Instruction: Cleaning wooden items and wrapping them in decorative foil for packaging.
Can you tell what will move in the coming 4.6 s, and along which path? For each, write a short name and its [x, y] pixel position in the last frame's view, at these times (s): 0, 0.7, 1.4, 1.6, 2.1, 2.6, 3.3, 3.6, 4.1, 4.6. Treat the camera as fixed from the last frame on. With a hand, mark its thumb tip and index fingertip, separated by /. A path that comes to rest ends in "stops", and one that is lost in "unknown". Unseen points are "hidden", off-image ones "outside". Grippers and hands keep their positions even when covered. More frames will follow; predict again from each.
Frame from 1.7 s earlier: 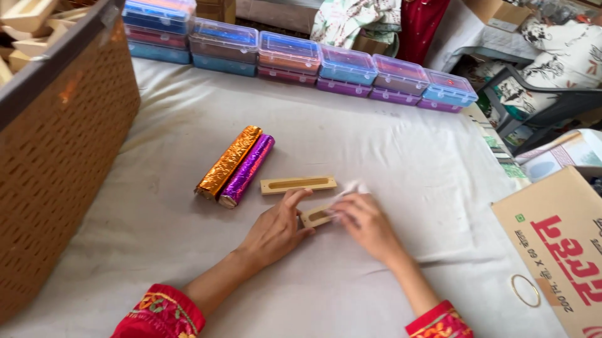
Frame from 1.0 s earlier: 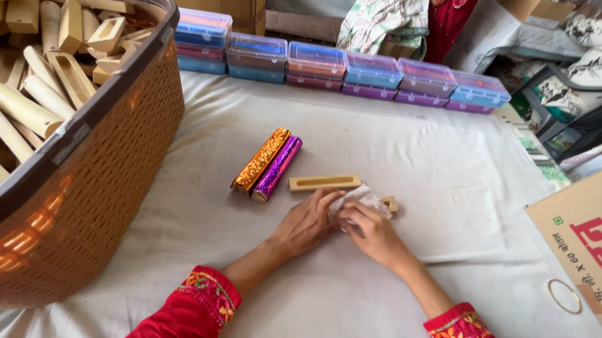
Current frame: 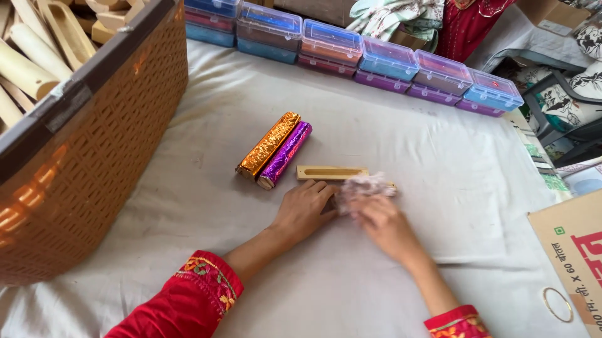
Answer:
small pinkish-white cloth: [363, 190] [394, 184] [354, 202] [360, 195] [360, 196] [427, 212] [380, 192] [381, 192] stops
left hand: [336, 215]/[335, 191] [337, 215]/[341, 177] [336, 216]/[339, 176] [336, 214]/[338, 174] [339, 215]/[339, 174] [340, 212]/[332, 190] [338, 211]/[329, 197] stops
right hand: [361, 216]/[357, 204] [387, 205]/[377, 186] [362, 212]/[359, 199] [366, 210]/[360, 195] [369, 207]/[361, 191] [427, 215]/[425, 204] [389, 210]/[376, 193] [389, 207]/[377, 191] [391, 204]/[380, 189] [393, 202]/[382, 187]

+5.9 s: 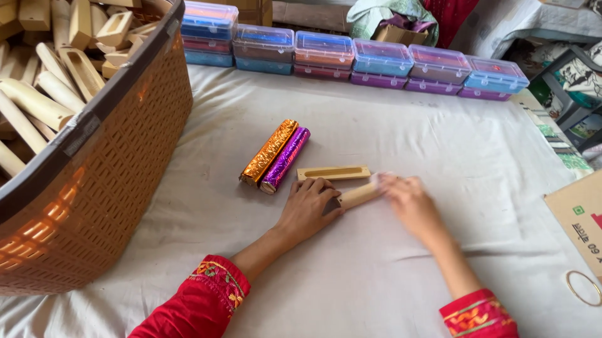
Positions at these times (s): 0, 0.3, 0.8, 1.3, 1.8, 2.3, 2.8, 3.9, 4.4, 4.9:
small pinkish-white cloth: [382, 182] [352, 194] [352, 194] [358, 192] [378, 183] [377, 182] [391, 176] [363, 186] [358, 190] [355, 194]
right hand: [387, 198]/[379, 185] [366, 212]/[353, 197] [366, 212]/[354, 197] [367, 209]/[357, 197] [384, 199]/[375, 188] [383, 198]/[374, 189] [400, 189]/[391, 175] [373, 202]/[362, 190] [374, 208]/[357, 194] [369, 211]/[355, 198]

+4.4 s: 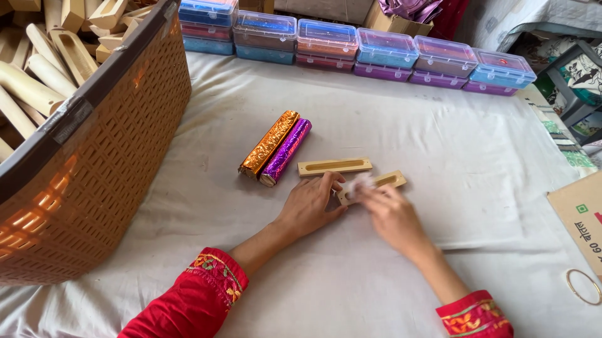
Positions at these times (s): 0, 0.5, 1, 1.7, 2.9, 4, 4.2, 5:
small pinkish-white cloth: [359, 186] [356, 189] [355, 193] [377, 180] [379, 180] [360, 182] [383, 173] [359, 195]
left hand: [345, 208]/[339, 180] [345, 209]/[340, 182] [345, 208]/[340, 182] [344, 210]/[340, 185] [344, 207]/[339, 183] [338, 199]/[337, 181] [340, 200]/[338, 187] [347, 213]/[336, 196]
right hand: [375, 204]/[358, 190] [370, 207]/[356, 194] [370, 209]/[356, 194] [383, 195]/[372, 186] [385, 201]/[367, 188] [371, 201]/[354, 183] [391, 192]/[377, 174] [362, 207]/[353, 189]

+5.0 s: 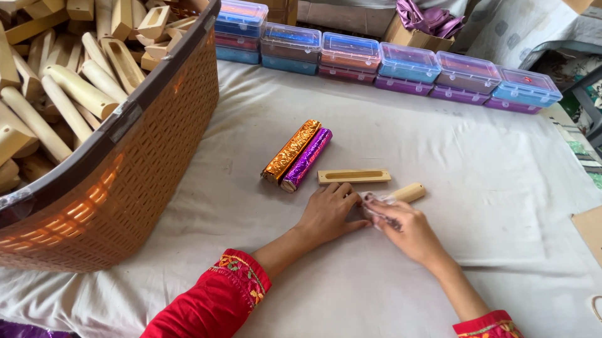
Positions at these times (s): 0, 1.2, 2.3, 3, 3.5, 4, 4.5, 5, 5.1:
slotted wooden holder: [394, 199] [392, 201] [395, 205] [389, 193] [394, 199] [391, 196] [393, 196] [398, 189] [422, 173]
small pinkish-white cloth: [377, 207] [396, 196] [419, 205] [373, 199] [383, 193] [368, 202] [378, 195] [430, 199] [452, 193]
left hand: [365, 224]/[354, 206] [365, 220]/[354, 204] [366, 221]/[360, 201] [361, 217]/[354, 191] [360, 205]/[357, 196] [360, 214]/[355, 194] [363, 210]/[355, 194] [352, 195]/[352, 184] [347, 193]/[350, 179]
right hand: [379, 219]/[372, 200] [403, 211]/[391, 193] [416, 207]/[411, 202] [392, 220]/[369, 199] [394, 212]/[381, 191] [378, 222]/[369, 201] [388, 215]/[376, 194] [430, 201]/[426, 185] [448, 195]/[446, 180]

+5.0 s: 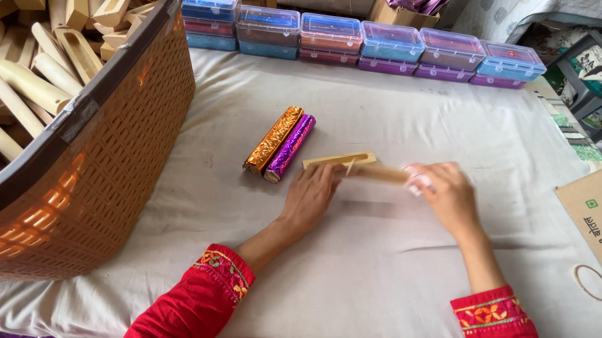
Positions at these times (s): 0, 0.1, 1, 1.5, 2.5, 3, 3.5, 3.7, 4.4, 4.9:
slotted wooden holder: [384, 174] [408, 155] [449, 165] stops
slotted wooden holder: [340, 161] [340, 162] [358, 177] [361, 181] [373, 188] [375, 194] [374, 188] stops
small pinkish-white cloth: [418, 181] [439, 173] [407, 178] [351, 186] [356, 199] [350, 196] [360, 195] [396, 183] [353, 198] [351, 198]
left hand: [339, 182]/[338, 171] [333, 181]/[336, 166] [341, 197]/[344, 185] [342, 203]/[339, 183] [344, 204]/[340, 171] [345, 206]/[342, 169] stops
right hand: [417, 183]/[413, 167] [436, 176]/[433, 161] [409, 192]/[406, 170] [369, 203]/[354, 188] [368, 207]/[360, 188] [366, 213]/[353, 192] [370, 207]/[364, 188] [395, 194]/[390, 177] [363, 211]/[355, 185] [360, 205]/[355, 182]

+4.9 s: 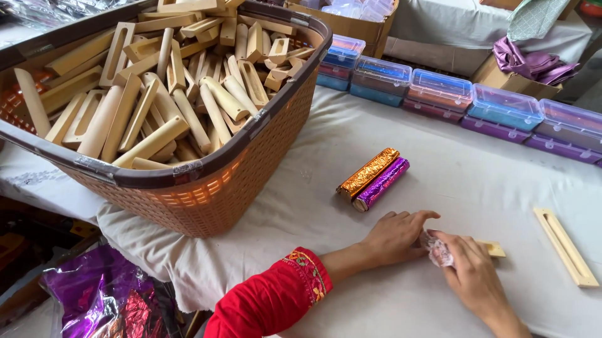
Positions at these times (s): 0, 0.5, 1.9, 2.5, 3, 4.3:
small pinkish-white cloth: [438, 249] [440, 246] [477, 243] [445, 250] [441, 249] [497, 257]
right hand: [446, 259]/[446, 234] [452, 259]/[455, 239] [476, 260]/[468, 238] [457, 267]/[448, 245] [452, 263]/[443, 244] [492, 261]/[481, 242]

